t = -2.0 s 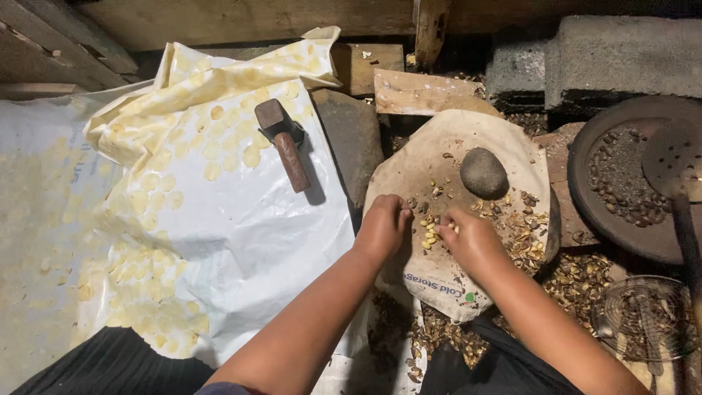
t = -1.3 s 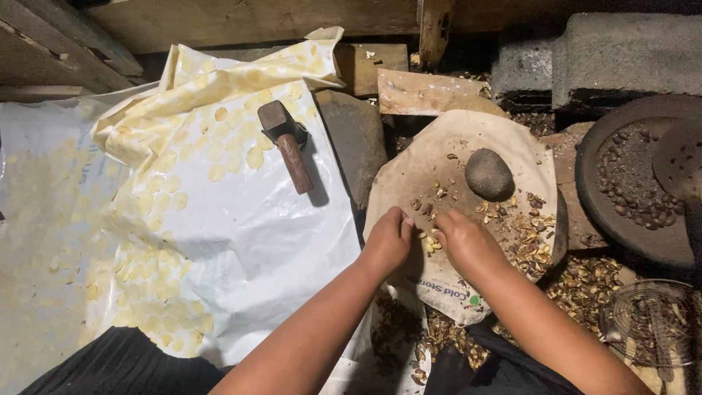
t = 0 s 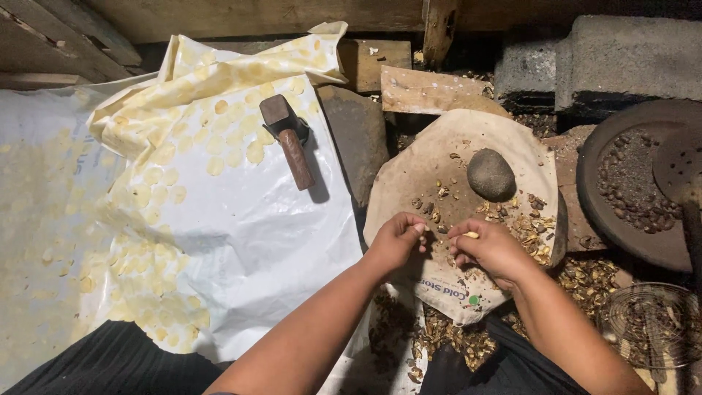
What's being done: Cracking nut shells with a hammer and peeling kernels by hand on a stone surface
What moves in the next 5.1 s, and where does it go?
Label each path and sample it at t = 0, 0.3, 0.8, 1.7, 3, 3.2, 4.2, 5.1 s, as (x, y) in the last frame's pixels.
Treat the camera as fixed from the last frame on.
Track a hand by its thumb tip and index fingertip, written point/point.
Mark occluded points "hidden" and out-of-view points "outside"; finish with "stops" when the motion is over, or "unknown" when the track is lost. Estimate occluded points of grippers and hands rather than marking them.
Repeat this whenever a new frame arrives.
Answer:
square-headed hammer with wooden handle: (286, 135) (286, 135) (286, 135) (297, 132) (161, 129) (175, 141) (173, 152) (180, 175)
handful of peeled yellow kernels: (450, 235) (440, 233) (426, 246) (88, 174) hidden hidden hidden (128, 186)
left hand: (420, 226)/(422, 224) (408, 218)/(417, 215) (408, 221)/(427, 221) (74, 151)/(96, 149) (150, 176)/(167, 173) (195, 178)/(201, 171) (194, 183)/(200, 178) (83, 167)/(107, 159)
right hand: (455, 241)/(450, 234) (451, 238)/(449, 230) (429, 238)/(415, 232) (300, 138)/(321, 140) (172, 148)/(200, 139) (186, 158)/(211, 148) (185, 166)/(210, 156) (193, 186)/(212, 179)

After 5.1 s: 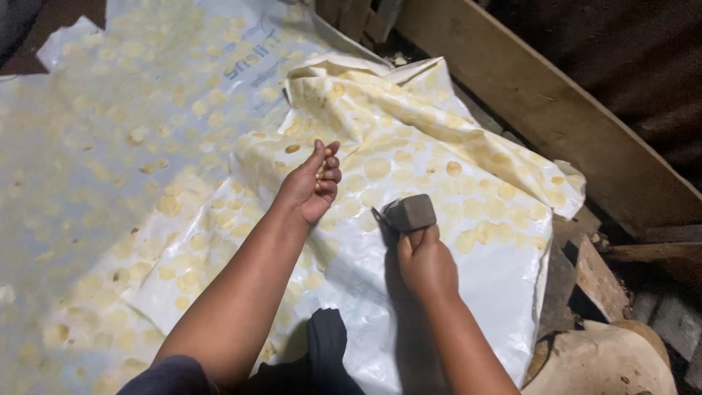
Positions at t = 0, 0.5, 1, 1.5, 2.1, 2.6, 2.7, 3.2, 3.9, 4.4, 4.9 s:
square-headed hammer with wooden handle: (414, 229) (576, 320) (556, 278) (599, 277) (543, 276) (547, 271) (568, 272) (527, 265) outside (548, 264) (596, 280)
handful of peeled yellow kernels: (321, 173) (354, 190) (385, 205) (414, 219) stops
left hand: (318, 139)/(338, 144) (509, 266)/(507, 266) (475, 231)/(481, 226) (507, 255)/(510, 253) (461, 232)/(462, 222) (479, 241)/(477, 235) (496, 255)/(491, 251) (453, 227)/(457, 221) (495, 254)/(509, 243) (439, 227)/(443, 220) (480, 259)/(477, 255)
right hand: (405, 240)/(421, 244) (562, 327)/(560, 335) (537, 283)/(543, 302) (574, 277)/(577, 296) (530, 276)/(552, 283) (532, 273)/(540, 288) (550, 275)/(558, 297) (514, 273)/(527, 286) outside (527, 269)/(544, 282) (576, 285)/(580, 282)

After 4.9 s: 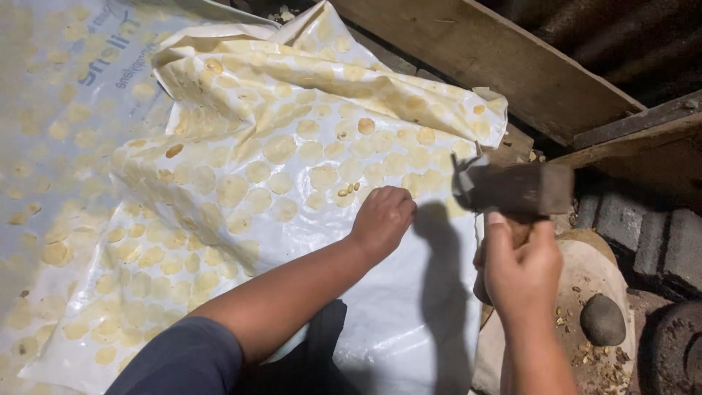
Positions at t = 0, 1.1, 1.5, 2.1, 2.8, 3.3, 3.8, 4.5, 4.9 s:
square-headed hammer with wooden handle: (516, 211) (587, 237) (435, 226) (473, 220) (442, 234) (565, 250) (442, 225) (423, 241) (411, 239)
left hand: (414, 215)/(410, 211) (409, 216)/(417, 197) (342, 190)/(346, 180) (393, 227)/(387, 223) (332, 191)/(334, 186) (387, 230)/(394, 211) (335, 206)/(348, 189) (333, 210)/(348, 188) (286, 169)/(294, 144)
right hand: (497, 221)/(503, 216) (532, 233)/(545, 218) (425, 240)/(445, 240) (452, 234)/(464, 250) (420, 244)/(444, 247) (531, 255)/(526, 260) (418, 242)/(447, 246) (409, 256)/(430, 255) (399, 256)/(420, 244)

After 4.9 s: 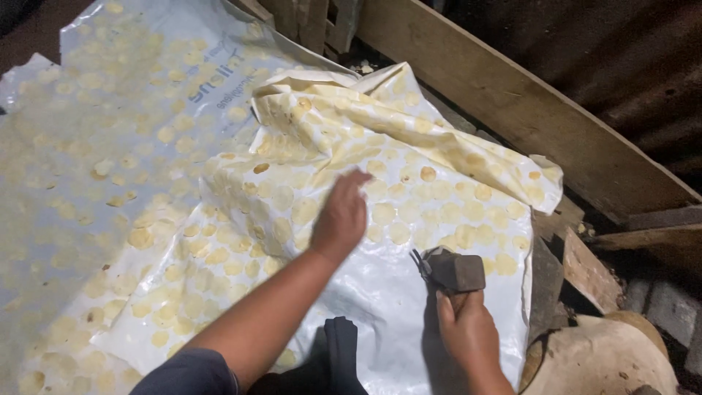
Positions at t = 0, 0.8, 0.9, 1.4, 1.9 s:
white plastic sheet with flattened yellow chips: (356, 236) (362, 231) (372, 225) (369, 232) (366, 239)
left hand: (357, 200)/(369, 180) (234, 154)/(220, 152) (231, 122)/(223, 123) (298, 163)/(245, 125) (322, 161)/(304, 126)
right hand: (444, 301)/(464, 294) (529, 208)/(540, 209) (550, 217)/(552, 215) (463, 301)/(490, 302) (433, 309)/(456, 299)

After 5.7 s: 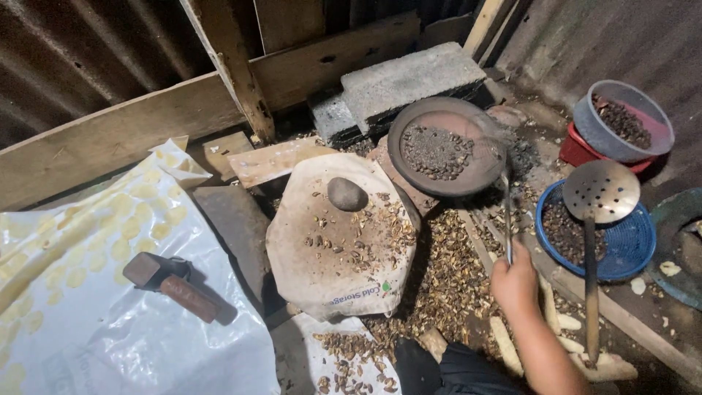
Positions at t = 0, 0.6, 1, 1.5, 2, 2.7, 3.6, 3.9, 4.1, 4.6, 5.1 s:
round grey stone: (347, 194) (347, 194) (347, 194) (347, 194) (347, 194) (347, 194) (358, 199) (377, 230) (345, 241) (356, 235) (354, 210)
wire skimmer with metal handle: (505, 156) (459, 136) (457, 133) (463, 135) (440, 138) (428, 123) (448, 139) stops
handful of dark roasted nuts: hidden hidden hidden hidden hidden (312, 204) (313, 237) (307, 233) (303, 231) (292, 225) (292, 225)
right hand: (499, 261)/(512, 242) (482, 214)/(480, 199) (491, 225)/(482, 207) (496, 230)/(491, 214) (487, 233)/(474, 215) (490, 226)/(477, 208) (352, 211)/(349, 192) (372, 236)/(374, 212) (347, 248)/(342, 225) (357, 245)/(355, 223) (354, 216)/(355, 194)

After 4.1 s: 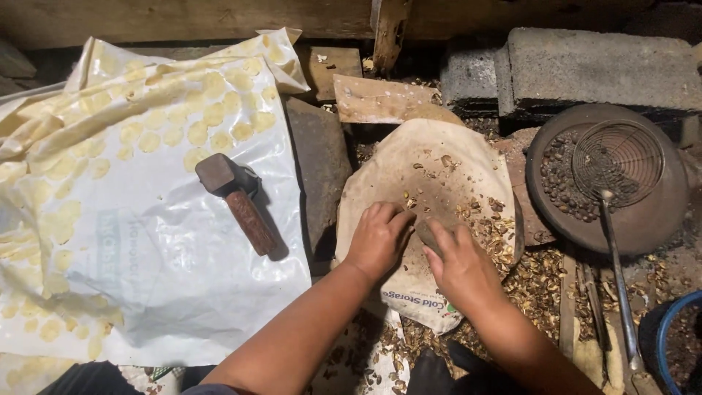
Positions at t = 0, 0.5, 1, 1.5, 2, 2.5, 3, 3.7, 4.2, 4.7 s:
round grey stone: (435, 236) (449, 232) (465, 208) (452, 220) (426, 203) (438, 200) (416, 213) (399, 223) (405, 223) (409, 220)
handful of dark roasted nuts: (419, 225) (410, 212) (410, 212) (410, 212) hidden hidden hidden hidden hidden hidden
left hand: (411, 228)/(411, 217) (419, 233)/(414, 222) (418, 229)/(413, 210) (415, 234)/(414, 211) (395, 233)/(398, 221) (394, 229)/(393, 220) (398, 234)/(391, 218) (388, 244)/(375, 217) (384, 226)/(381, 220) (378, 225)/(379, 216)
right hand: (433, 244)/(437, 214) (445, 245)/(451, 217) (462, 214)/(473, 187) (438, 224)/(455, 204) (423, 208)/(434, 184) (430, 204)/(444, 184) (411, 227)/(417, 201) (399, 234)/(404, 205) (405, 232)/(408, 205) (407, 227)/(418, 203)

